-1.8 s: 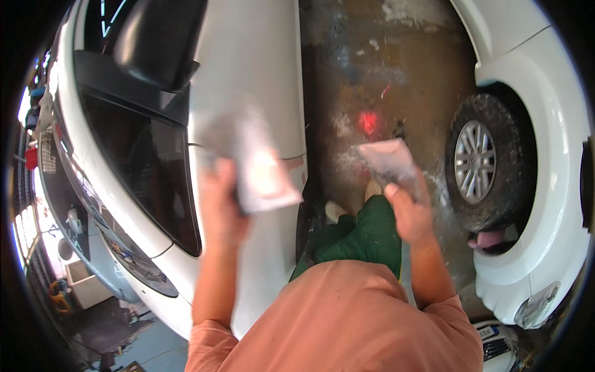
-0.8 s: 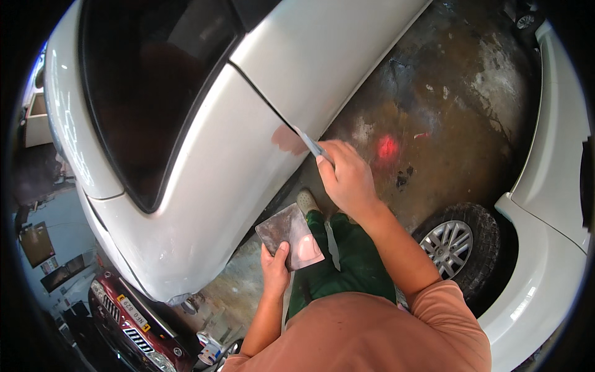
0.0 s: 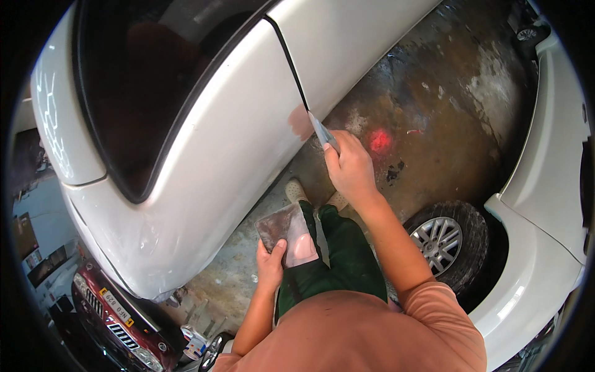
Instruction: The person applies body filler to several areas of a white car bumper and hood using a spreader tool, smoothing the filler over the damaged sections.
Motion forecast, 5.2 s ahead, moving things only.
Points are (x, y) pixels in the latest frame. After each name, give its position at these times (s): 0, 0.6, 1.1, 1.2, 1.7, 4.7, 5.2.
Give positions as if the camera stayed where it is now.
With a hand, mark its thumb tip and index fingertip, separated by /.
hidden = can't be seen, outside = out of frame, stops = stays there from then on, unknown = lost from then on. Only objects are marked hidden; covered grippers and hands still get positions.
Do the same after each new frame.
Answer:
metal putty plate with a blob of pink filler: (287, 236) (281, 238) (284, 236) (285, 234) (341, 214) hidden hidden
thin metal filler spreader: (322, 131) (323, 140) (320, 136) (322, 134) (401, 217) (307, 146) (294, 145)
left hand: (282, 241)/(275, 228) (276, 241)/(270, 231) (279, 239)/(273, 230) (282, 236)/(276, 227) (334, 213)/(334, 202) unknown
right hand: (331, 145)/(328, 134) (329, 152)/(327, 142) (326, 146)/(324, 138) (329, 145)/(328, 137) (407, 205)/(401, 194) (300, 153)/(309, 136) (285, 154)/(300, 136)

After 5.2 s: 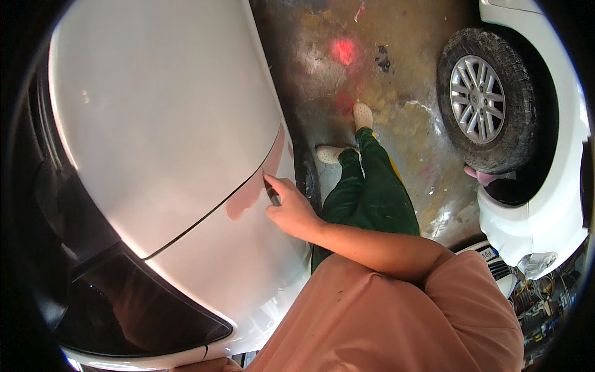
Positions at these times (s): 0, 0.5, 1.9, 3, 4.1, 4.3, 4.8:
metal putty plate with a blob of pink filler: hidden hidden (454, 263) (368, 212) (366, 213) (366, 212) (367, 205)
thin metal filler spreader: (271, 190) (387, 215) (506, 212) (283, 169) (289, 139) (291, 131) (321, 107)
right hand: (272, 206)/(268, 175) (390, 229)/(382, 188) (511, 215)/(496, 189) (303, 167)/(290, 165) (304, 140)/(295, 137) (304, 132)/(296, 129) (328, 112)/(325, 109)

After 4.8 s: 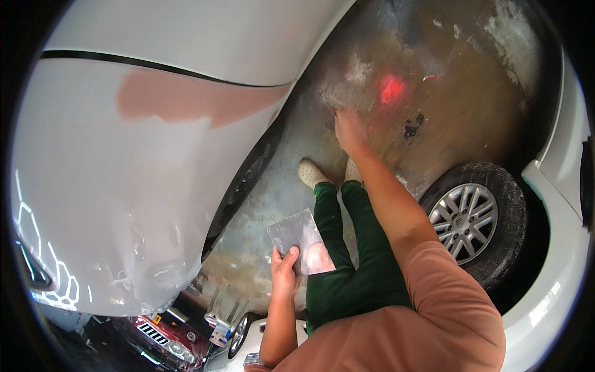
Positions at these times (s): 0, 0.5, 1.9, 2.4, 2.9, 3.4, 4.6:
metal putty plate with a blob of pink filler: (301, 243) (302, 310) outside outside (187, 356) (156, 347) (96, 304)
thin metal filler spreader: (332, 110) (386, 302) outside outside (175, 357) (153, 347) (99, 293)
left hand: (293, 249)/(288, 235) (283, 319)/(286, 294) outside outside (188, 360)/(188, 356) (156, 350)/(155, 345) (98, 309)/(97, 304)
right hand: (335, 120)/(334, 114) (379, 295)/(373, 269) outside outside (175, 357)/(168, 354) (159, 348)/(154, 351) (99, 298)/(95, 287)

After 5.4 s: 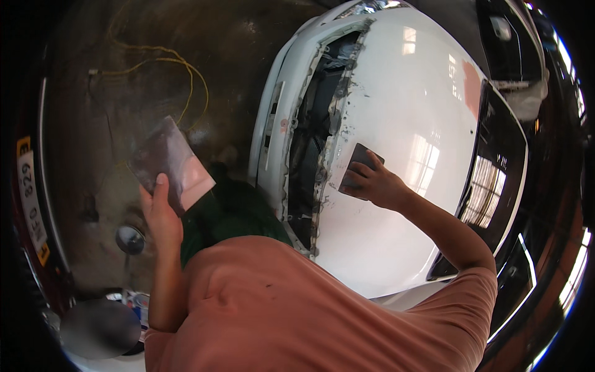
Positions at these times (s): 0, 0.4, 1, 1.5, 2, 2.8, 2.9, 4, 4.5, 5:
metal putty plate with a blob of pink filler: (173, 167) (164, 183) (183, 170) (184, 174) (199, 169) (343, 148) (342, 137) (166, 150) (168, 135) (200, 143)
thin metal filler spreader: (361, 171) (347, 161) (353, 149) (361, 132) (368, 118) (373, 180) (384, 181) (371, 109) (362, 137) (345, 207)
left hand: (159, 173)/(154, 160) (153, 193)/(146, 182) (172, 180)/(168, 168) (173, 185)/(170, 173) (187, 176)/(185, 164) (335, 138)/(335, 126) (335, 134)/(335, 121) (154, 150)/(152, 147) (155, 137)/(151, 131) (185, 141)/(185, 137)
right hand: (362, 190)/(344, 186) (351, 182)/(337, 181) (361, 166)/(342, 166) (372, 147)/(350, 147) (381, 136)/(358, 132) (375, 198)/(373, 178) (383, 197)/(379, 178) (363, 120)/(354, 101) (354, 148)/(346, 129) (340, 217)/(333, 195)

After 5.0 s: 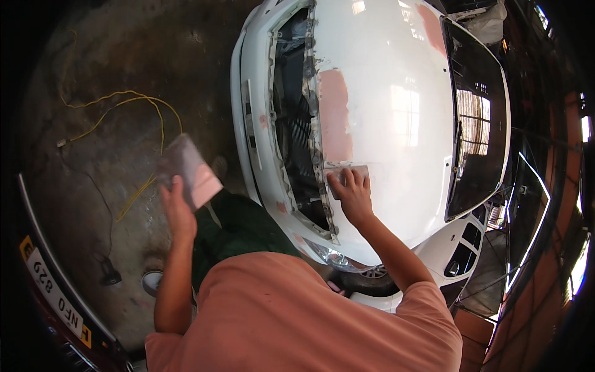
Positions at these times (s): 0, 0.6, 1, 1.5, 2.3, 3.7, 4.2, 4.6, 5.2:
metal putty plate with a blob of pink filler: (189, 172) (297, 162) (295, 131) (204, 159) (199, 157) (261, 122) (187, 171) (191, 167) (221, 161)
thin metal filler spreader: (347, 179) (345, 186) (322, 188) (354, 80) (357, 146) (365, 117) (365, 75) (365, 85) (372, 174)
left hand: (175, 176)/(173, 172) (285, 156)/(285, 143) (287, 144)/(281, 130) (192, 169)/(185, 160) (189, 166)/(182, 158) (250, 141)/(244, 120) (177, 182)/(172, 174) (179, 178)/(174, 169) (209, 166)/(204, 158)
right hand: (345, 191)/(332, 173) (348, 206)/(341, 186) (334, 197)/(315, 183) (354, 89)/(338, 75) (356, 159)/(343, 143) (367, 130)/(353, 114) (366, 84)/(352, 71) (365, 94)/(352, 81) (370, 185)/(360, 168)

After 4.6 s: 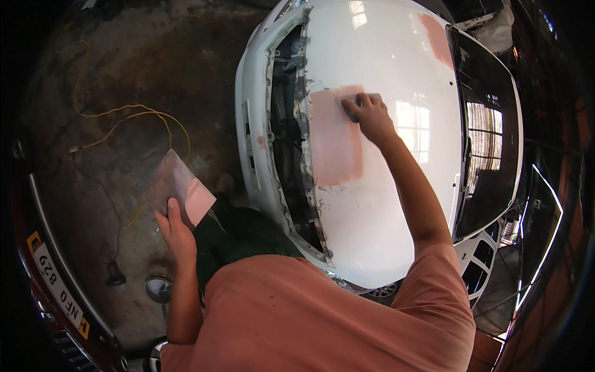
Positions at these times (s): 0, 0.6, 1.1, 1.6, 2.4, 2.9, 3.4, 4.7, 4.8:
metal putty plate with a blob of pink filler: (180, 190) (209, 185) (277, 182) (250, 136) (192, 183) (205, 173) (198, 179) (200, 183) (212, 182)
thin metal filler spreader: (361, 105) (366, 199) (332, 202) (316, 188) (363, 95) (369, 173) (358, 123) (353, 201) (355, 206)
left hand: (168, 201)/(166, 190) (195, 191)/(195, 181) (263, 178)/(265, 166) (239, 159)/(235, 138) (183, 193)/(177, 183) (195, 183)/(192, 172) (189, 189)/(183, 180) (190, 191)/(186, 180) (202, 187)/(202, 178)
right hand: (361, 114)/(347, 102) (365, 211)/(354, 193) (334, 221)/(325, 204) (335, 198)/(315, 185) (367, 103)/(351, 90) (372, 184)/(358, 168) (362, 137)/(344, 120) (352, 213)/(340, 196) (353, 218)/(341, 200)

